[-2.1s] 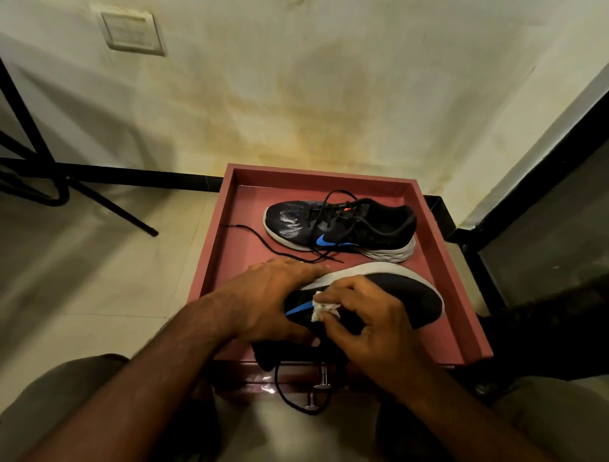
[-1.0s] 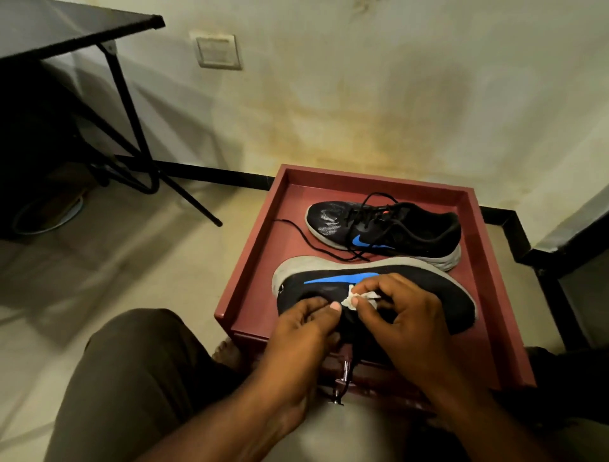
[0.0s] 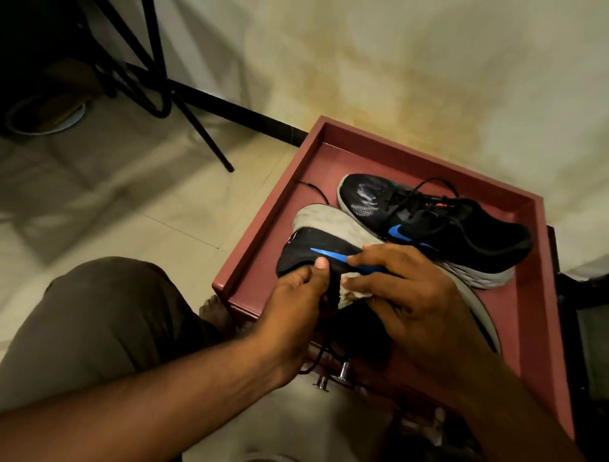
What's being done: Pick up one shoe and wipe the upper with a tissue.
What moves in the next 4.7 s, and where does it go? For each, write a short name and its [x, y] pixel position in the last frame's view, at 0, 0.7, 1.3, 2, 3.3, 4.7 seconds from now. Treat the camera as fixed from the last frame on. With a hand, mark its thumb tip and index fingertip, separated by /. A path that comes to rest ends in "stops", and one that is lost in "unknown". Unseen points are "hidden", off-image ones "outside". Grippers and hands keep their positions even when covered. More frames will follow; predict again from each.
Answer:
black sneaker with blue swoosh: [373, 291] [385, 295] [385, 302] [378, 301] [377, 304] [399, 311]
crumpled white tissue: [350, 290] [353, 310] [346, 296] [338, 281] [330, 283] [353, 280]
left hand: [321, 259]/[345, 269] [328, 268]/[353, 275] [352, 276]/[363, 281] [357, 273]/[369, 294] [334, 260]/[336, 311] [341, 273]/[372, 282]
right hand: [365, 284]/[350, 279] [363, 301]/[355, 298] [371, 285]/[354, 273] [366, 292]/[361, 290] [386, 301]/[363, 297] [369, 299]/[358, 269]

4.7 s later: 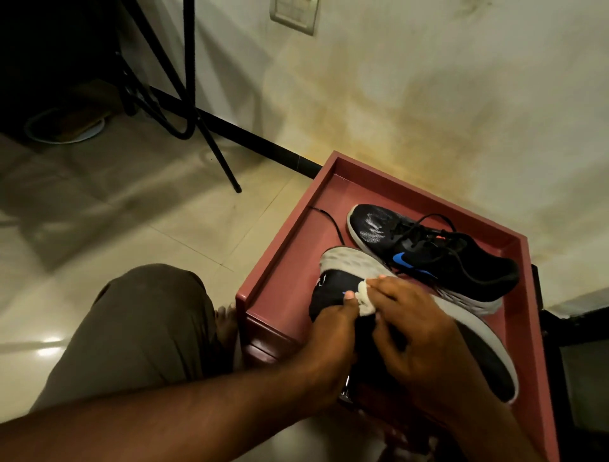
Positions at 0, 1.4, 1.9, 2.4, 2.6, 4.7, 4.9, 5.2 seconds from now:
black sneaker with blue swoosh: [404, 329] [456, 302] [452, 282] [474, 256] [486, 304] hidden [413, 395] [495, 454]
crumpled white tissue: [365, 298] hidden [545, 297] [495, 318] [577, 357] [460, 459] [452, 434] [427, 416]
left hand: [353, 291]/[379, 301] [437, 366]/[420, 193] [460, 348]/[415, 199] [483, 337]/[489, 184] [520, 386]/[502, 247] unknown
right hand: [380, 316]/[369, 289] [468, 300]/[486, 290] [558, 325]/[574, 245] [503, 330]/[509, 290] [606, 380]/[593, 334] [491, 440]/[466, 416] [488, 443]/[467, 428] [443, 372]/[418, 366]

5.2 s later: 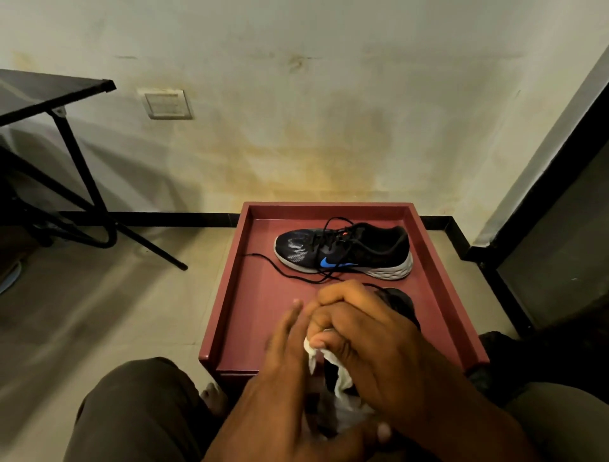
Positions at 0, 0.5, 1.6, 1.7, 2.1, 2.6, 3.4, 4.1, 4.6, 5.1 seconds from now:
black sneaker with blue swoosh: [354, 357] [356, 328] [310, 317] [311, 318] [321, 334] [322, 330] [318, 343] [312, 344] [320, 350] [321, 355]
crumpled white tissue: [325, 360] [410, 275] [299, 341] [305, 334] [335, 315] [301, 359] [323, 328] [305, 318] [302, 360] [297, 350]
left hand: outside/[331, 376] [356, 361]/[337, 315] [275, 272]/[300, 310] [275, 276]/[300, 308] [285, 283]/[311, 314] [297, 288]/[310, 329] [291, 287]/[311, 322] [282, 278]/[305, 318] [303, 286]/[307, 332] [310, 299]/[308, 329]
right hand: [323, 327]/[313, 332] [435, 263]/[422, 265] [326, 337]/[313, 329] [327, 332]/[316, 322] [338, 317]/[340, 295] [318, 354]/[305, 339] [326, 338]/[320, 330] [307, 334]/[306, 321] [310, 358]/[315, 347] [307, 357]/[324, 349]

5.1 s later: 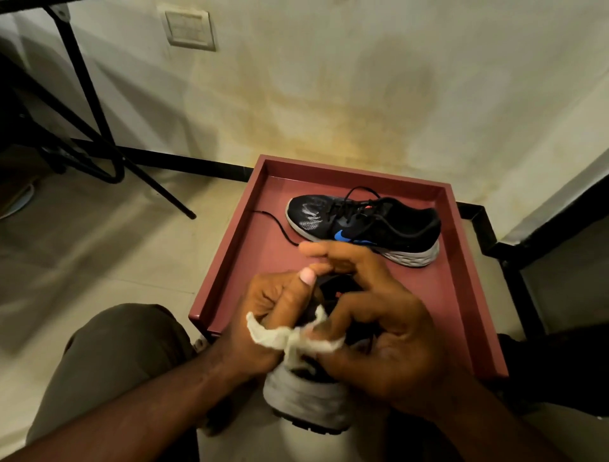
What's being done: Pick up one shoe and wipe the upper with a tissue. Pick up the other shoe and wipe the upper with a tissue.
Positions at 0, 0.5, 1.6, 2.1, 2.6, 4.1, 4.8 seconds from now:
black sneaker with blue swoosh: [324, 348] [325, 349] [308, 300] [278, 292] [289, 290] [328, 208] [328, 208]
black sneaker with blue swoosh: [364, 228] [364, 228] [364, 228] [364, 228] [364, 228] [381, 275] [349, 305]
crumpled white tissue: [295, 338] [297, 307] [348, 293] [320, 273] [401, 243] [354, 349] [452, 279]
left hand: [321, 280]/[312, 313] [324, 289]/[325, 301] [263, 223]/[279, 277] [237, 248]/[224, 236] [233, 225]/[237, 259] [368, 270]/[371, 258] [316, 250]/[300, 244]
right hand: [306, 348]/[329, 344] [309, 324]/[322, 321] [348, 300]/[341, 309] [337, 288]/[325, 276] [411, 246]/[399, 237] [350, 324]/[340, 313] [453, 261]/[438, 246]

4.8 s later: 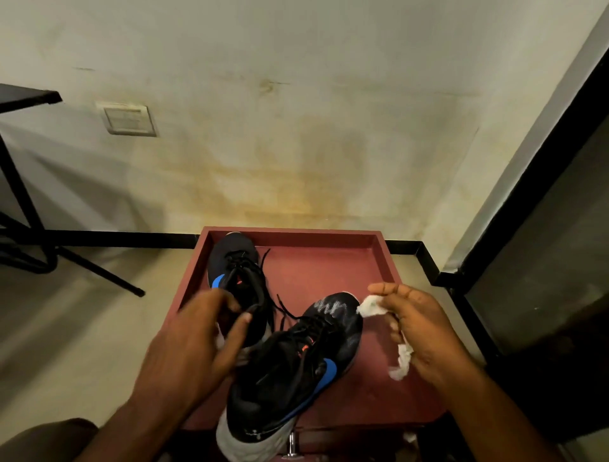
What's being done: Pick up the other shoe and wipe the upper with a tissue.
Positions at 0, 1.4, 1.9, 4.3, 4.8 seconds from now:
black sneaker with blue swoosh: [290, 371] [283, 371] [255, 378] [256, 384] [266, 384]
crumpled white tissue: [385, 324] [344, 314] [325, 362] [325, 366] [333, 387]
left hand: [252, 320]/[236, 317] [297, 368]/[292, 331] [278, 383]/[298, 355] [333, 387]/[312, 352] [306, 401]/[294, 342]
right hand: [383, 306]/[368, 295] [354, 310]/[349, 296] [328, 361]/[325, 360] [328, 374]/[320, 366] [334, 376]/[328, 370]

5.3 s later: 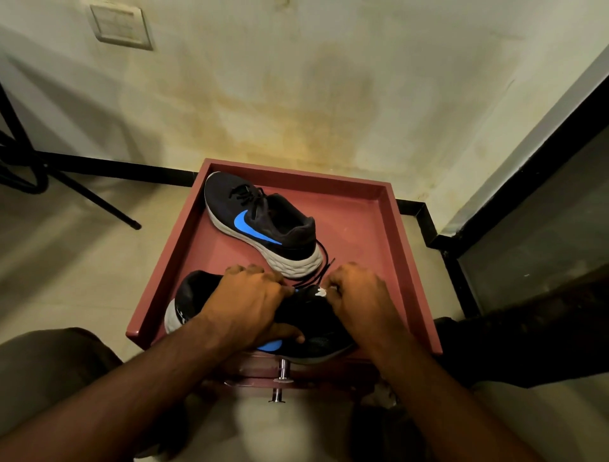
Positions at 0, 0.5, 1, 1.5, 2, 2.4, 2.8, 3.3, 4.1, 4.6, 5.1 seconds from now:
crumpled white tissue: [322, 291] [326, 331] [327, 290] [327, 323] [347, 289] [340, 299] [337, 291] [343, 289] [346, 326] [314, 328] [341, 297]
left hand: [306, 335]/[295, 285] [307, 335]/[291, 289] [310, 334]/[293, 289] [308, 333]/[292, 287] [311, 329]/[295, 282] [309, 330]/[294, 282] [310, 331]/[293, 286] [306, 329]/[310, 275] [306, 321]/[310, 273] [304, 316]/[311, 273] [306, 317]/[315, 270]
right hand: [333, 287]/[326, 291] [336, 316]/[331, 321] [338, 290]/[330, 291] [328, 322]/[328, 323] [358, 279]/[347, 276] [342, 297]/[331, 291] [349, 290]/[338, 297] [352, 299]/[339, 292] [344, 314]/[349, 317] [313, 326]/[322, 321] [344, 296]/[345, 293]

